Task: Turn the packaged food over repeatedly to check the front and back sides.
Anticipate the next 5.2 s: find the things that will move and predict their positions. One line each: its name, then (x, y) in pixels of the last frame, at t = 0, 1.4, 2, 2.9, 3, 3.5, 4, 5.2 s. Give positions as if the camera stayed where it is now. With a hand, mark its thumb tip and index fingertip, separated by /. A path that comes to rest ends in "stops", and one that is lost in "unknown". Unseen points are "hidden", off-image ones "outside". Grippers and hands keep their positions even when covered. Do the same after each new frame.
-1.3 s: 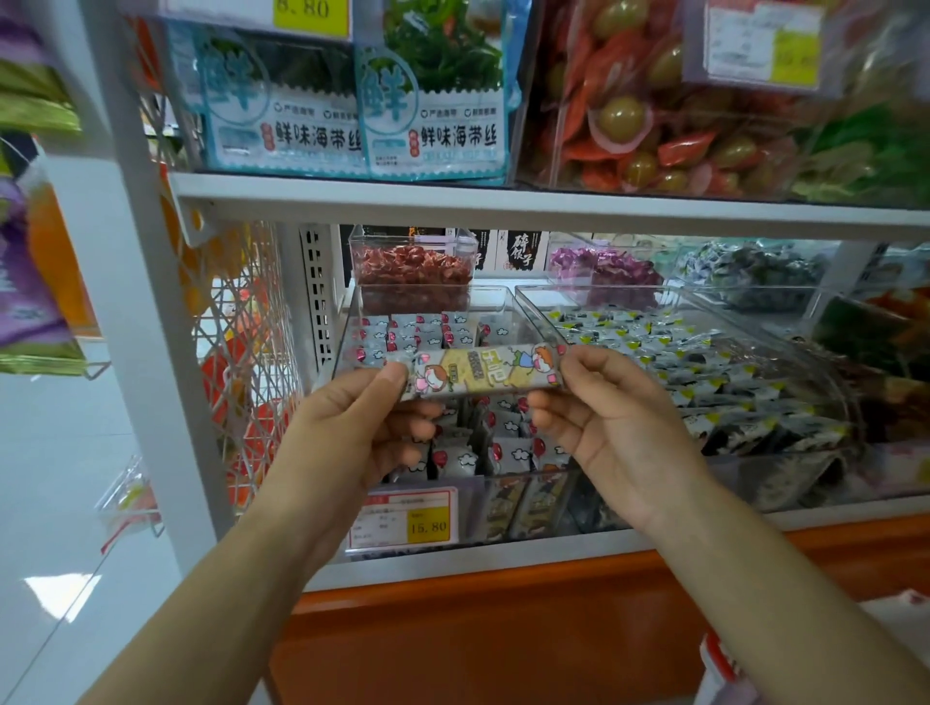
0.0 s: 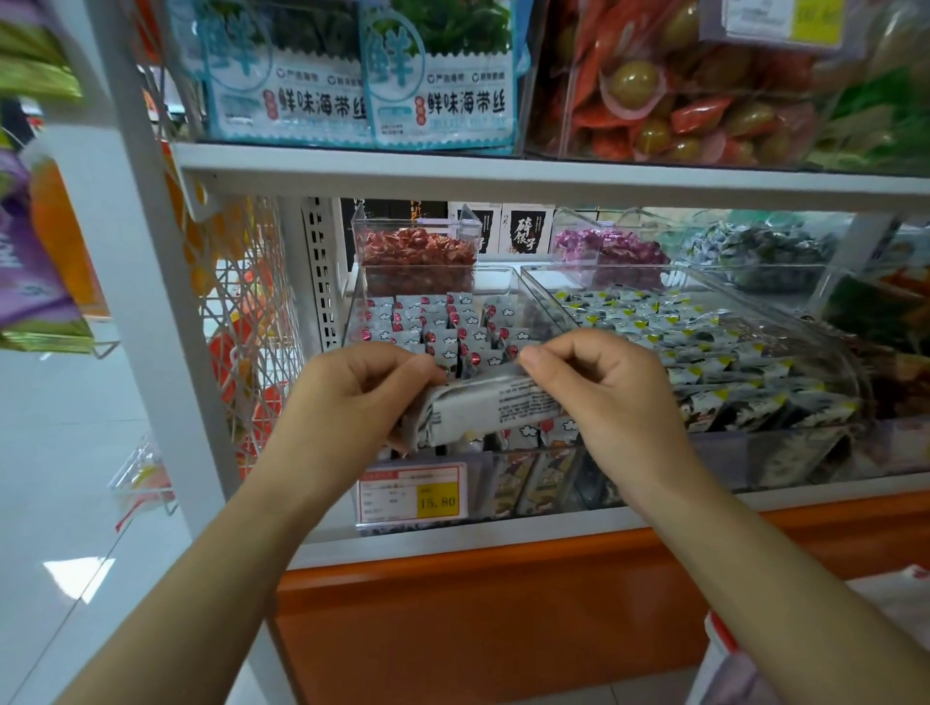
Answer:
yellow and white cartoon snack bar: (482, 407) (497, 328) hidden hidden hidden hidden hidden hidden
yellow and white cartoon snack bar: hidden hidden hidden (507, 318) (518, 330) (494, 363) (502, 372) (506, 396)
left hand: (436, 353)/(454, 383) (442, 377)/(416, 315) (444, 385)/(419, 349) (414, 370)/(408, 332) (429, 366)/(424, 318) (408, 345)/(442, 380) (439, 355)/(458, 355) (474, 390)/(471, 384)
right hand: (519, 351)/(514, 377) (502, 308)/(523, 293) (461, 336)/(438, 340) (558, 281)/(560, 293) (576, 302)/(577, 310) (565, 351)/(545, 350) (553, 360)/(543, 347) (534, 351)/(520, 374)

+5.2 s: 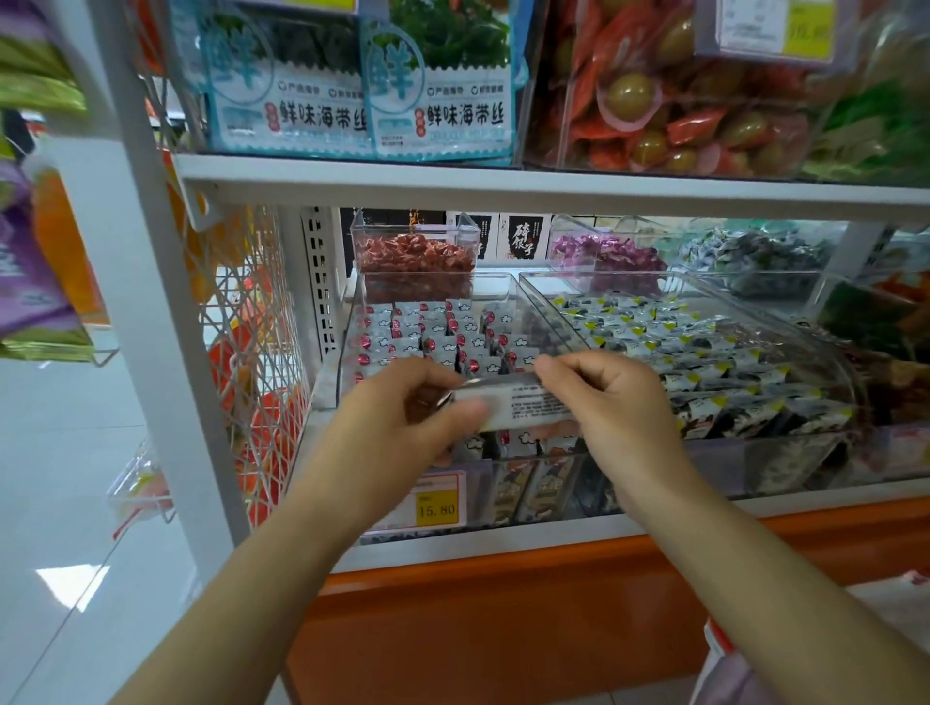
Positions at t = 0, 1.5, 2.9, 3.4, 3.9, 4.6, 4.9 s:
yellow and white cartoon snack bar: (506, 404) (455, 340) hidden hidden hidden hidden hidden
yellow and white cartoon snack bar: hidden hidden (449, 314) (493, 346) (491, 349) stops
left hand: (474, 398)/(471, 392) (459, 392)/(470, 376) (410, 361)/(414, 337) (434, 350)/(420, 306) (421, 342)/(444, 354) (415, 361)/(440, 347) (431, 367)/(445, 345)
right hand: (534, 359)/(519, 382) (443, 340)/(454, 306) (475, 283)/(477, 294) (544, 339)/(546, 338) (550, 343)/(540, 348) (552, 325)/(533, 339) (544, 359)/(548, 347)

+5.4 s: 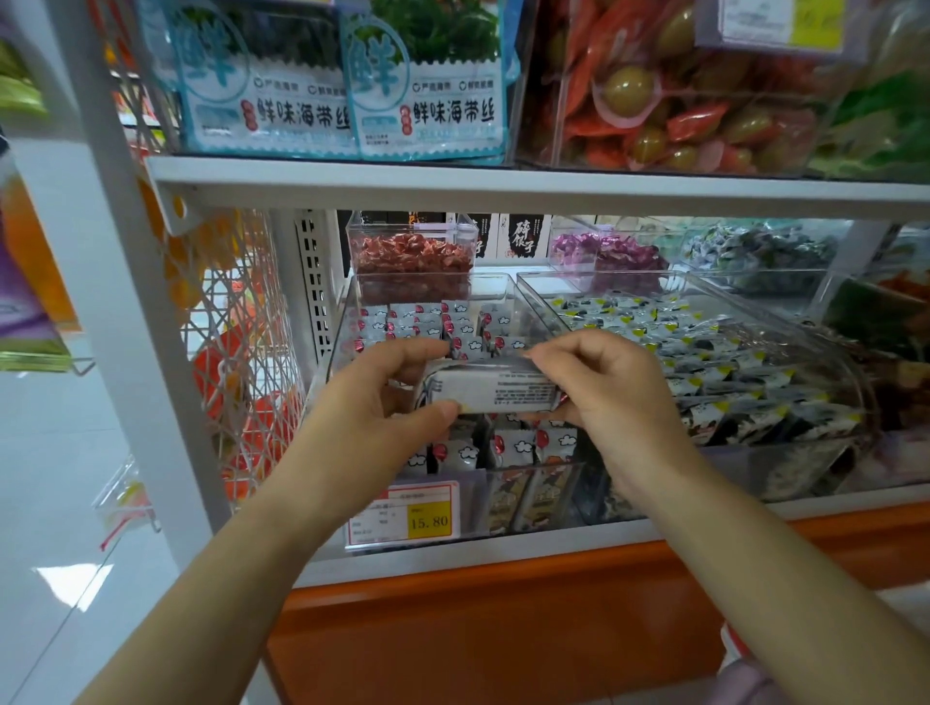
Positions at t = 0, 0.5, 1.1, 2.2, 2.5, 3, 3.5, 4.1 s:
yellow and white cartoon snack bar: (487, 387) (475, 412) (468, 373) (463, 317) (436, 337) hidden hidden hidden
yellow and white cartoon snack bar: hidden hidden hidden hidden hidden hidden (430, 330) (496, 358)
left hand: (454, 402)/(457, 341) (440, 372)/(436, 413) (425, 357)/(436, 345) (449, 379)/(455, 378) (445, 381)/(455, 360) (429, 372)/(412, 329) (434, 372)/(418, 338) (428, 356)/(423, 326)
right hand: (529, 349)/(522, 367) (513, 354)/(510, 382) (490, 388)/(486, 339) (456, 297)/(475, 286) (423, 337)/(432, 309) (451, 326)/(425, 334) (428, 306)/(428, 314) (563, 330)/(557, 334)

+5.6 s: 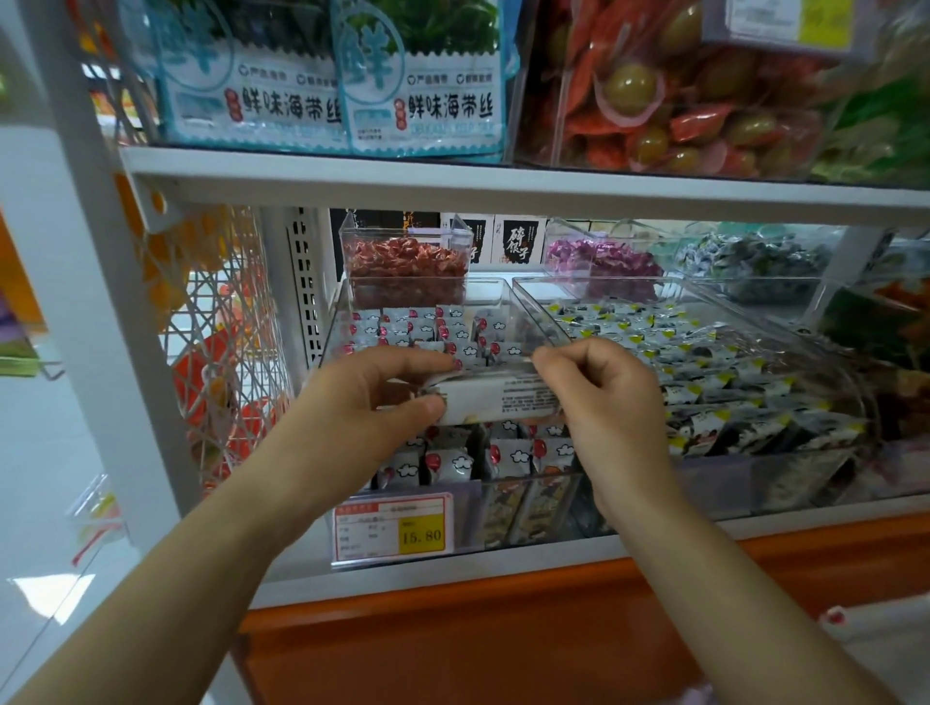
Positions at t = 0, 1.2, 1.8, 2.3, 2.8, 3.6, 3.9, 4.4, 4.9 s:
yellow and white cartoon snack bar: (488, 395) (474, 401) (497, 337) (501, 305) (427, 332) hidden hidden hidden hidden
yellow and white cartoon snack bar: hidden hidden hidden hidden hidden (420, 323) (445, 290) (473, 356) (467, 339)
left hand: (441, 394)/(466, 355) (434, 382)/(449, 358) (424, 322)/(436, 323) (463, 355)/(431, 367) (449, 375)/(423, 366) (450, 370)/(429, 343) (435, 357)/(420, 313) (421, 352)/(422, 328) (390, 322)/(395, 348)
right hand: (532, 350)/(537, 381) (524, 369)/(519, 393) (522, 336)/(523, 327) (500, 294)/(522, 276) (419, 323)/(429, 323) (416, 309)/(416, 310) (478, 255)/(479, 261) (537, 331)/(538, 342) (540, 330)/(531, 336)

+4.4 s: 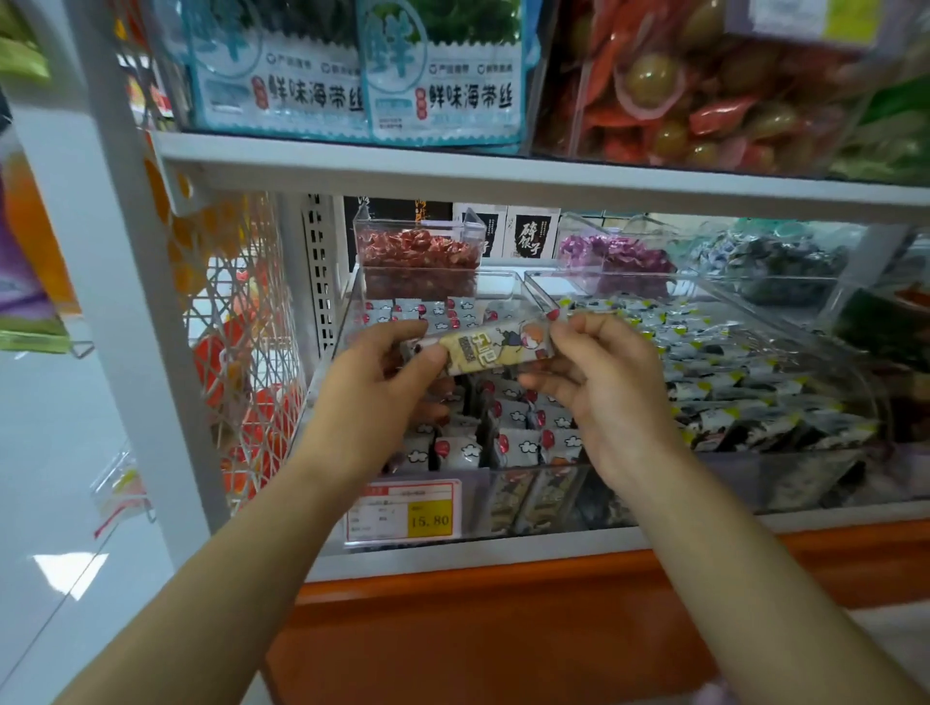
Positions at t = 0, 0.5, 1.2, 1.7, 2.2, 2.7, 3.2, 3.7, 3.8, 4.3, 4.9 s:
yellow and white cartoon snack bar: (485, 347) (481, 330) (481, 361) (479, 383) (481, 376) (479, 367) (533, 304) (463, 281) (453, 287) (433, 327) hidden
left hand: (434, 342)/(436, 319) (406, 311)/(410, 337) (427, 347)/(446, 321) (466, 361)/(439, 374) (462, 371)/(450, 342) (434, 348)/(450, 340) (462, 324)/(436, 320) (474, 344)/(428, 352) (474, 344)/(428, 357) (465, 359)/(437, 334) (465, 355)/(435, 336)
right hand: (550, 324)/(550, 334) (553, 323)/(544, 328) (518, 335)/(510, 328) (506, 338)/(502, 349) (517, 340)/(507, 354) (529, 333)/(508, 354) (545, 287)/(557, 277) (468, 261)/(480, 253) (458, 265)/(465, 257) (429, 308)/(421, 317) (430, 280)/(432, 282)

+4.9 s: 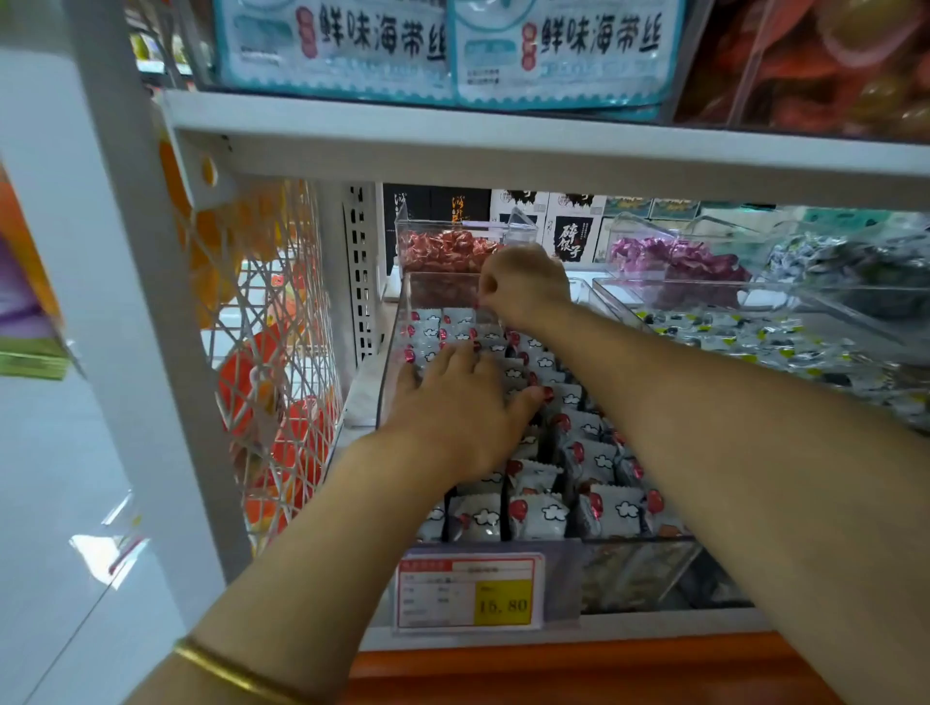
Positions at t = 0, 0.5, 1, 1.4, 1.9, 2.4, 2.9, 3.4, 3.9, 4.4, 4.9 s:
yellow and white cartoon snack bar: (488, 317) (555, 348) (577, 379) (566, 371) (580, 393) (595, 415) (585, 441) (571, 396) (602, 281) (512, 282) (488, 317)
left hand: (535, 381)/(494, 354) (498, 365)/(497, 349) (477, 369)/(488, 383) (457, 382)/(472, 391) (508, 391)/(516, 376) (536, 420)/(562, 360) (550, 402)/(532, 434) (540, 408)/(531, 368) (516, 336)/(501, 321) (513, 334)/(491, 340) (520, 350)/(503, 325)
right hand: (484, 287)/(487, 289) (633, 304)/(644, 309) (664, 379)/(669, 379) (668, 377)/(663, 358) (668, 361)/(662, 382) (639, 376)/(636, 376) (622, 382)/(612, 388) (622, 369)/(608, 348) (613, 270)/(630, 253) (524, 261)/(539, 248) (486, 306)/(484, 299)

